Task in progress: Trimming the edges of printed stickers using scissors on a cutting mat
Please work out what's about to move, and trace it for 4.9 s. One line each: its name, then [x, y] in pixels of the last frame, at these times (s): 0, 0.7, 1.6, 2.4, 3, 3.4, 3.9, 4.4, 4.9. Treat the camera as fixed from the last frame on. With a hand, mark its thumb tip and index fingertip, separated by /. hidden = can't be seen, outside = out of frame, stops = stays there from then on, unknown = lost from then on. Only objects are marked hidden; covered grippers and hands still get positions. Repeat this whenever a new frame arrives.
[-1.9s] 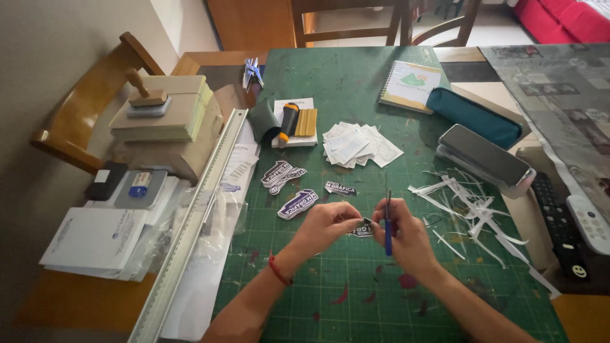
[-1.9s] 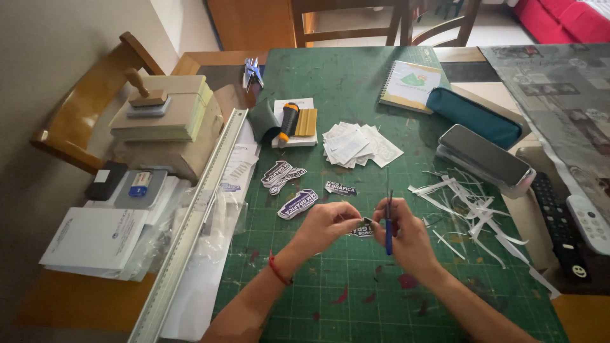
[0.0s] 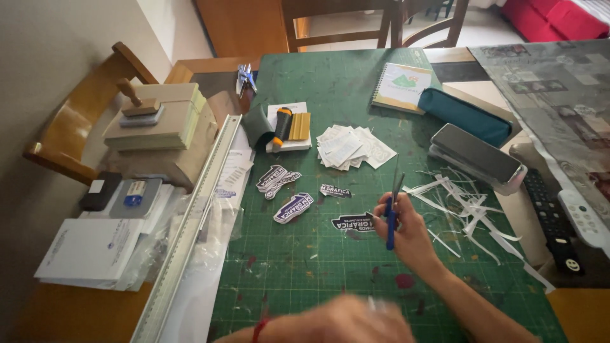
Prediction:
blue-handled scissors: [392, 212] [381, 218] [387, 212] [396, 206] [388, 210] [396, 203] [405, 197] [381, 216] [416, 191]
black printed sticker with white border: [354, 223] [354, 228] [357, 229] [357, 223] [359, 227] [363, 222] [368, 217] [355, 235] [376, 211]
right hand: [374, 219]/[380, 205] [363, 227]/[370, 211] [365, 226]/[373, 206] [377, 218]/[385, 199] [367, 225]/[375, 204] [375, 218]/[384, 199] [383, 213]/[393, 193] [364, 229]/[369, 210] [393, 205]/[405, 187]

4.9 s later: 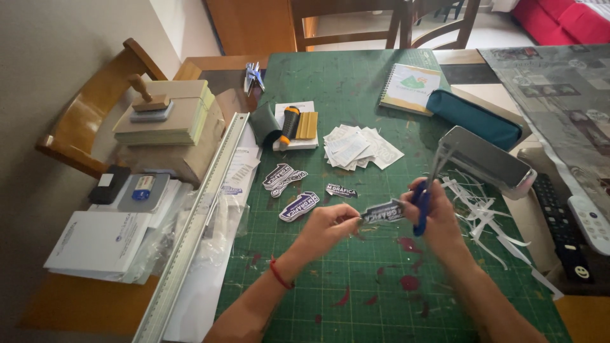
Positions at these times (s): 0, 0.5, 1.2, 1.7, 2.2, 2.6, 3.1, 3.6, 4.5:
blue-handled scissors: [424, 193] [392, 216] [388, 217] [414, 200] [418, 196] [415, 199] [391, 216] stops
black printed sticker with white border: [383, 212] [361, 234] [359, 239] [377, 223] [379, 222] [378, 223] [360, 241] [359, 242] [359, 246]
left hand: [361, 224]/[362, 225] [364, 227]/[364, 219] [366, 232]/[365, 227] [364, 228]/[365, 226] [364, 229]/[365, 226] [364, 229]/[366, 226] [366, 231]/[366, 226] [368, 237]/[367, 244] [369, 243]/[368, 251]
right hand: [400, 207]/[413, 190] [374, 228]/[381, 208] [371, 231]/[376, 211] [391, 214]/[402, 195] [394, 211]/[406, 191] [390, 210]/[401, 195] [371, 229]/[378, 209] stops

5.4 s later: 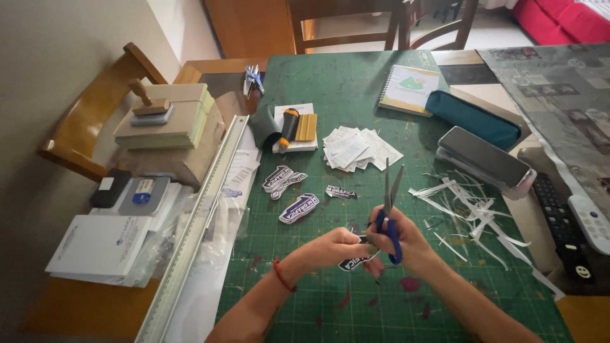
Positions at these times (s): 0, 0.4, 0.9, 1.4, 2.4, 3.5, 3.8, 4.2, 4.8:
blue-handled scissors: [388, 216] [402, 204] [393, 205] [384, 210] [402, 203] stops
black printed sticker with white border: [358, 256] [372, 239] [369, 239] [366, 239] [366, 220] [367, 226] [367, 229] [365, 230] [361, 218]
left hand: [382, 252]/[372, 270] [378, 252]/[379, 268] [375, 244]/[382, 264] [376, 245]/[375, 262] [370, 229]/[374, 247] [377, 246]/[374, 275] [378, 250]/[376, 270] [374, 253]/[378, 258] [371, 232]/[368, 241]
right hand: [367, 236]/[369, 217] [380, 220]/[384, 205] [376, 226]/[379, 210] [366, 232]/[370, 216] [377, 219]/[386, 201] [382, 221]/[383, 206] [382, 221]/[383, 206] [377, 224]/[385, 204] [377, 220]/[387, 204]

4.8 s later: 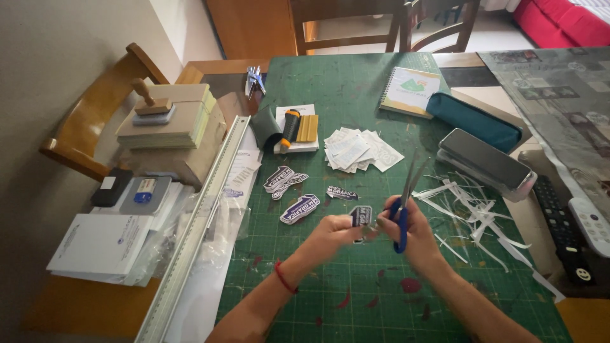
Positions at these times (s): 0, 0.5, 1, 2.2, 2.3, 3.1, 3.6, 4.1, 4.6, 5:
blue-handled scissors: [402, 209] [386, 232] [383, 230] [382, 236] [384, 235] [377, 239] [376, 239] [376, 239] [377, 238] [387, 230]
black printed sticker with white border: [361, 220] [351, 210] [354, 215] [356, 219] [357, 216] [354, 225] [352, 226] [352, 225] [353, 225] [361, 214]
left hand: [371, 234]/[368, 243] [359, 215]/[373, 210] [367, 223]/[378, 221] [358, 216]/[366, 212] [363, 226]/[366, 231] [349, 208]/[366, 210] [354, 213]/[367, 211] [354, 214]/[367, 214] [354, 214]/[367, 216] [366, 231]/[366, 239]
right hand: [377, 222]/[387, 206] [367, 237]/[375, 220] [370, 236]/[374, 219] [368, 241]/[373, 228] [369, 240]/[374, 226] [365, 245]/[369, 231] [364, 245]/[368, 231] [364, 246]/[368, 232] [364, 244]/[369, 231] [371, 236]/[377, 223]

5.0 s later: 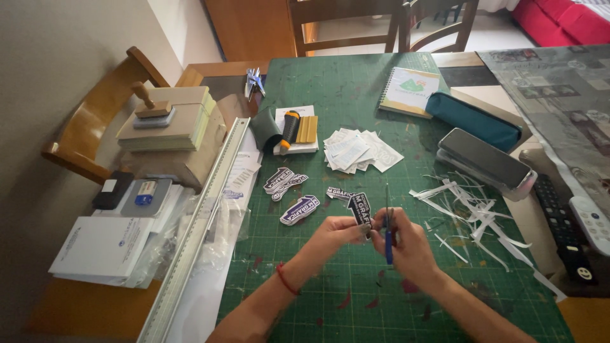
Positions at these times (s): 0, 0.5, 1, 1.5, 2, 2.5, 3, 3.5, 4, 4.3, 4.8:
left hand: [366, 230]/[367, 238] [352, 214]/[359, 215] [360, 221]/[369, 231] [357, 217]/[365, 227] [355, 214]/[363, 218] [347, 210]/[355, 209] [361, 227]/[364, 225] [356, 221]/[361, 220] [360, 228]/[365, 223] [360, 234]/[364, 230] [354, 222]/[359, 221]

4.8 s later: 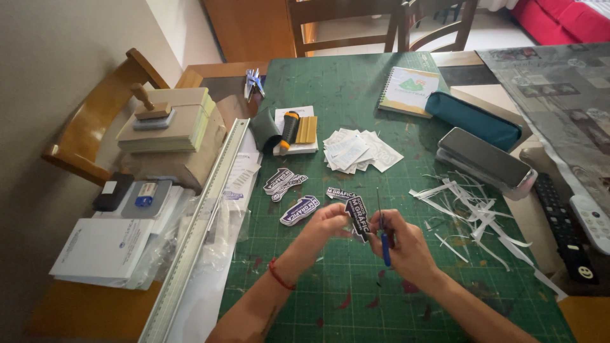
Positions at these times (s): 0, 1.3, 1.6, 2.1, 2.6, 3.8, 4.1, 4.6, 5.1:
blue-handled scissors: [383, 232] [383, 231] [384, 231] [383, 231] [383, 231] [383, 231] [392, 223] [394, 206] [396, 205]
black printed sticker with white border: [358, 218] [360, 218] [359, 216] [359, 217] [359, 218] [358, 219] [362, 214] [370, 232] [364, 222]
left hand: [353, 221]/[358, 221] [359, 225]/[362, 227] [362, 229]/[360, 231] [349, 212]/[354, 214] [352, 215]/[355, 217] [341, 209]/[344, 209] [330, 202]/[343, 182] [360, 225]/[370, 219] [351, 213]/[361, 204]
right hand: [370, 239]/[374, 224] [369, 239]/[375, 225] [369, 239]/[375, 224] [370, 238]/[375, 225] [370, 239]/[375, 225] [369, 238]/[374, 225] [374, 231]/[377, 215] [379, 229]/[377, 212] [379, 228]/[379, 210]

